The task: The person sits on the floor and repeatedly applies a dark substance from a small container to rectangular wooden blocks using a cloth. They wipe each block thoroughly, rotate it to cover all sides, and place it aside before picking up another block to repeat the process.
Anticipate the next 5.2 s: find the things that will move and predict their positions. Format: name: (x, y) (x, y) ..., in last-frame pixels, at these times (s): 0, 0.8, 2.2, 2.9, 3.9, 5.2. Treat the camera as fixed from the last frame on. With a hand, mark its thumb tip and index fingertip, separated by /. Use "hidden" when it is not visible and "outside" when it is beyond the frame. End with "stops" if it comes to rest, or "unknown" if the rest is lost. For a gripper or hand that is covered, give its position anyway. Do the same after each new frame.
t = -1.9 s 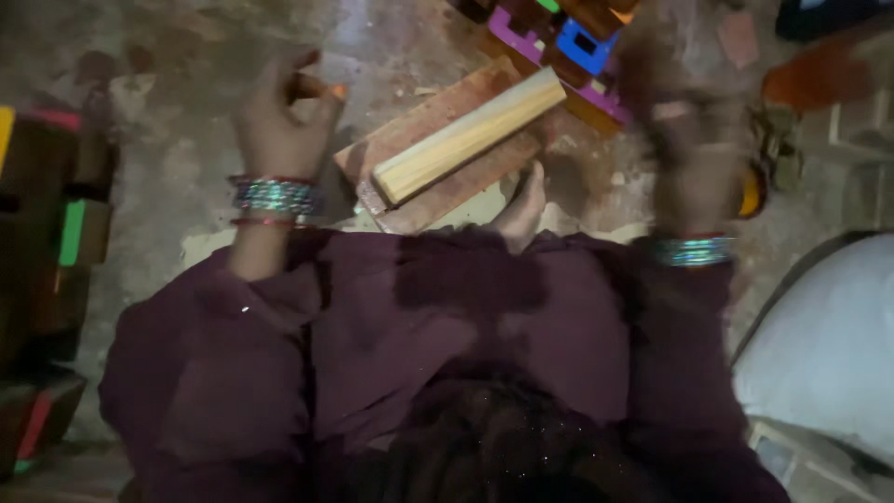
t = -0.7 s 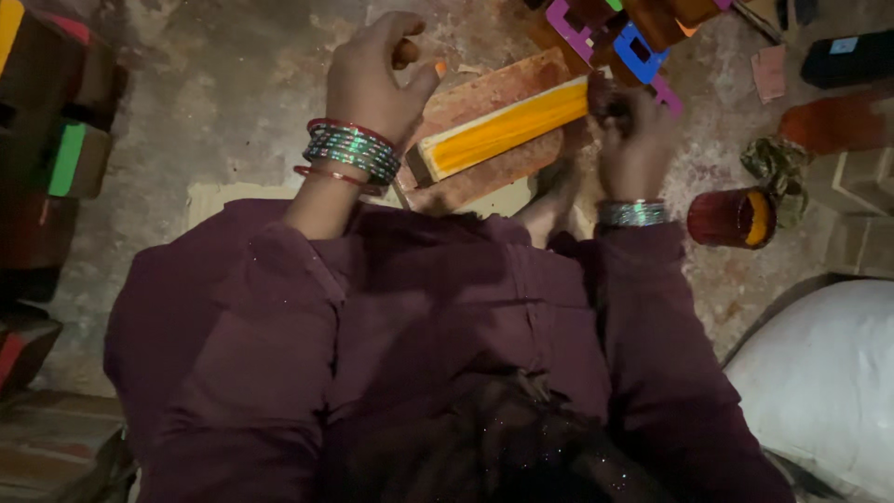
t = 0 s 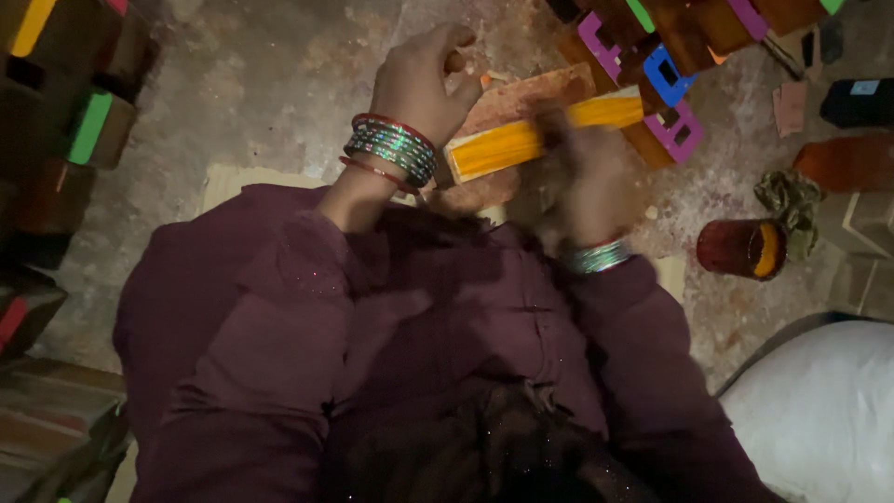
wooden block with dark purple faceplate: (531, 138) (531, 138) (455, 95) (377, 87) (415, 26) (318, 8)
dark stained wiping cloth: (553, 129) (454, 180) (574, 71) (543, 77) (590, 6) (555, 19)
left hand: (475, 74)/(467, 35) (459, 80)/(446, 41) (374, 153)/(388, 39) (493, 96)/outside (398, 82)/outside outside
right hand: (559, 155)/(558, 115) (497, 217)/(486, 182) (578, 83)/(589, 58) (552, 90)/(555, 61) (595, 30)/outside (561, 26)/outside

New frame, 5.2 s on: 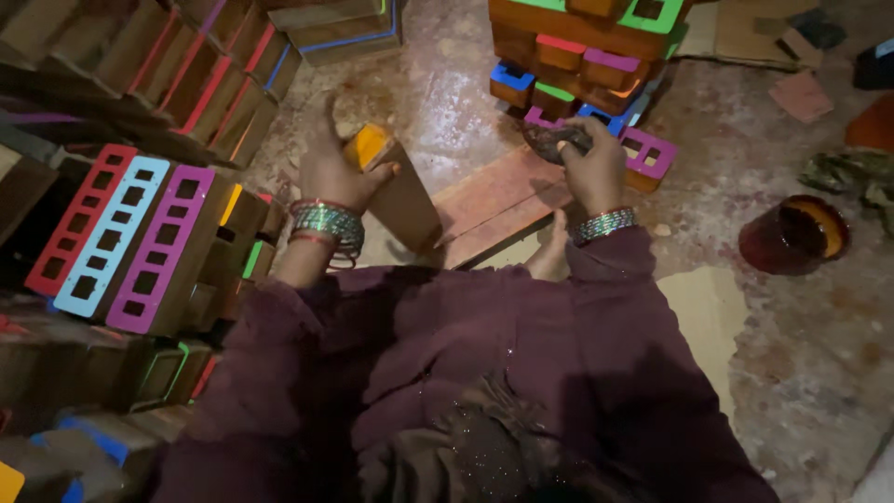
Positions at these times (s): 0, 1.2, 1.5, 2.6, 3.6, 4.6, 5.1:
wooden block with dark purple faceplate: (397, 189) (492, 193) (488, 203) (502, 204) (466, 212) (462, 186) (472, 183)
dark stained wiping cloth: (555, 141) (467, 220) (570, 168) (616, 161) (564, 148) (515, 140) (531, 133)
left hand: (394, 169)/(322, 88) (458, 247)/(409, 187) (464, 253)/(418, 187) (442, 257)/(421, 192) (521, 210)/(500, 171) (463, 203)/(438, 168) (460, 212)/(436, 174)
right hand: (560, 143)/(569, 122) (512, 228)/(498, 205) (584, 175)/(572, 151) (621, 149)/(617, 130) (566, 138)/(564, 125) (538, 162)/(530, 123) (547, 149)/(548, 119)

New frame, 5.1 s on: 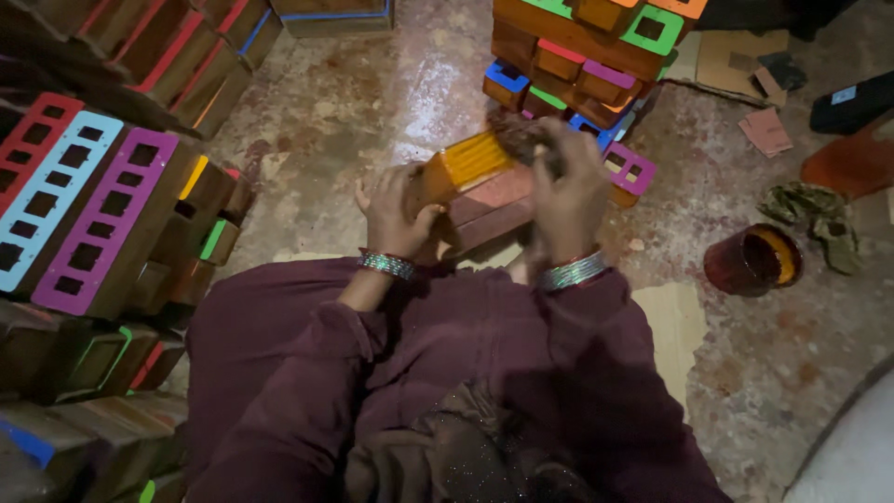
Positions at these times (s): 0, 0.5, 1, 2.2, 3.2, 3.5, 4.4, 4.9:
wooden block with dark purple faceplate: (454, 179) (441, 164) (425, 160) (419, 162) (419, 161) (419, 162) (483, 164) (434, 186)
dark stained wiping cloth: (521, 136) (525, 138) (484, 150) (550, 147) (549, 147) (550, 147) (579, 140) (571, 158)
left hand: (439, 207)/(419, 166) (427, 193)/(402, 155) (414, 181)/(386, 149) (436, 107)/(389, 43) (426, 114)/(383, 18) (422, 121)/(381, 21) (458, 169)/(449, 72) (383, 225)/(343, 147)
right hand: (535, 153)/(539, 123) (537, 145)/(545, 115) (498, 188)/(493, 147) (557, 143)/(567, 124) (556, 141)/(565, 123) (556, 141)/(566, 123) (584, 140)/(597, 123) (573, 154)/(584, 137)

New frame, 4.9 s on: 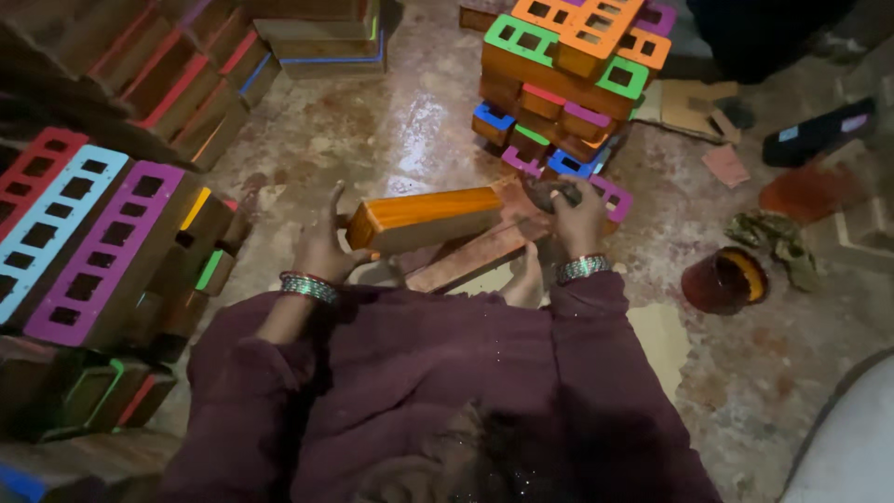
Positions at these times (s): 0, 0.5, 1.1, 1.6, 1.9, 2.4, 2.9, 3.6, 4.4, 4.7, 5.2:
wooden block with dark purple faceplate: (426, 219) (375, 226) (357, 201) (389, 212) (385, 209) (310, 148) (287, 153) stops
wooden block with magenta faceplate: (108, 253) (108, 253) (108, 253) (108, 253) (108, 253) (108, 253) (108, 253) (108, 253) (108, 253) (108, 253) (147, 231)
dark stained wiping cloth: (552, 193) (494, 213) (548, 205) (556, 203) (582, 193) (581, 188) (585, 194) (577, 203) (567, 183) (556, 183) (542, 187)
flat reddish support board: (472, 249) (472, 249) (472, 249) (472, 249) (472, 249) (472, 249) (461, 240) (449, 238) (422, 253) stops
left hand: (375, 257)/(337, 183) (406, 272)/(384, 202) (409, 281)/(367, 207) (404, 281)/(378, 212) (404, 271)/(385, 208) (368, 213)/(360, 174) (479, 242)/(463, 217) (469, 244)/(451, 210) (338, 177)/(327, 170) (166, 251)/(109, 219) (196, 228)/(175, 204)
right hand: (554, 189)/(563, 173) (506, 218)/(512, 195) (557, 203)/(559, 184) (556, 200)/(558, 184) (579, 189)/(584, 173) (583, 186)/(590, 170) (585, 191)/(591, 174) (579, 202)/(585, 184) (563, 178)/(568, 163) (555, 174)/(561, 159) (539, 173)/(546, 160)

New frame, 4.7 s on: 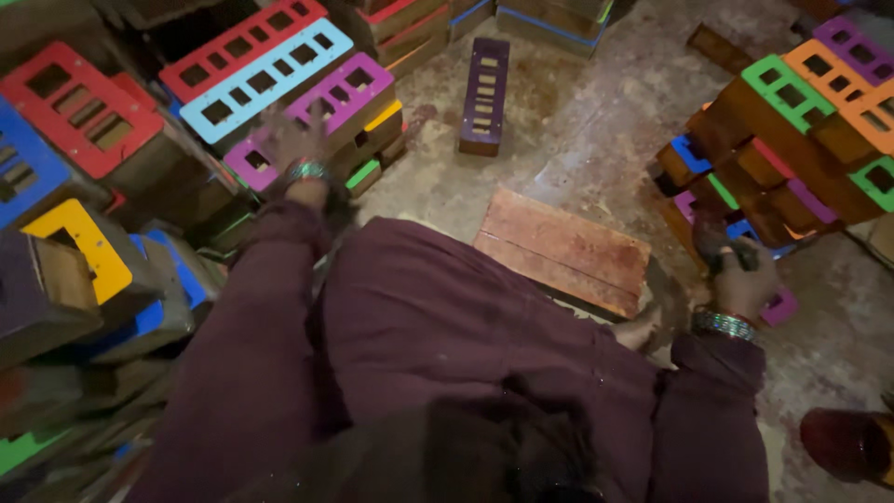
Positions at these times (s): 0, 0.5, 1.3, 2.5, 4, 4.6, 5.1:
wooden block with magenta faceplate: (313, 120) (347, 114) (603, 237) (596, 234) (617, 260) stops
dark stained wiping cloth: (721, 245) (704, 241) (716, 234) (712, 249) (685, 261) (660, 254) (714, 252)
left hand: (335, 136)/(306, 87) (367, 127)/(361, 98) (557, 258)/(562, 232) (563, 276)/(573, 262) (551, 215)/(544, 204) (547, 214)/(541, 204) (570, 272)/(562, 206)
right hand: (725, 235)/(741, 223) (710, 227)/(725, 217) (721, 226)/(735, 217) (717, 245)/(732, 235) (688, 271)/(691, 253) (656, 272)/(659, 250) (714, 257)/(718, 231)

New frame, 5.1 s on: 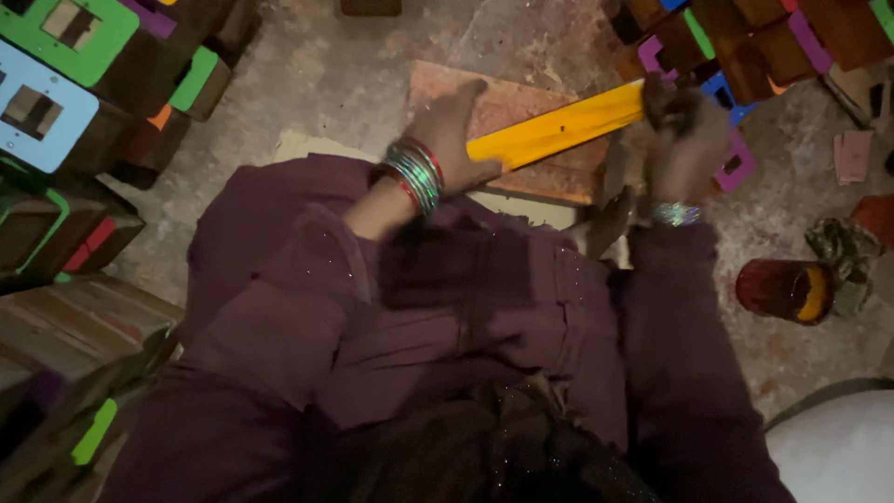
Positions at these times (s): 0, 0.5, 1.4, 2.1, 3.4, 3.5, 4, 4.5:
wooden block with magenta faceplate: (556, 129) (542, 131) (493, 121) (547, 76) (462, 50) (463, 50) (528, 76) (476, 111)
dark stained wiping cloth: (668, 106) (667, 110) (637, 113) (626, 84) (670, 81) (666, 76) (616, 151) (568, 116)
left hand: (506, 160)/(487, 71) (440, 169)/(463, 90) (515, 158)/(531, 71) (533, 113)/outside (470, 26)/outside (470, 27)/outside (508, 94)/outside (430, 135)/(370, 4)
right hand: (667, 113)/(676, 78) (671, 113)/(680, 86) (639, 114)/(651, 98) (654, 139)/(686, 94) (671, 90)/(698, 60) (674, 83)/(702, 51) (627, 154)/(644, 104) (577, 114)/(577, 91)

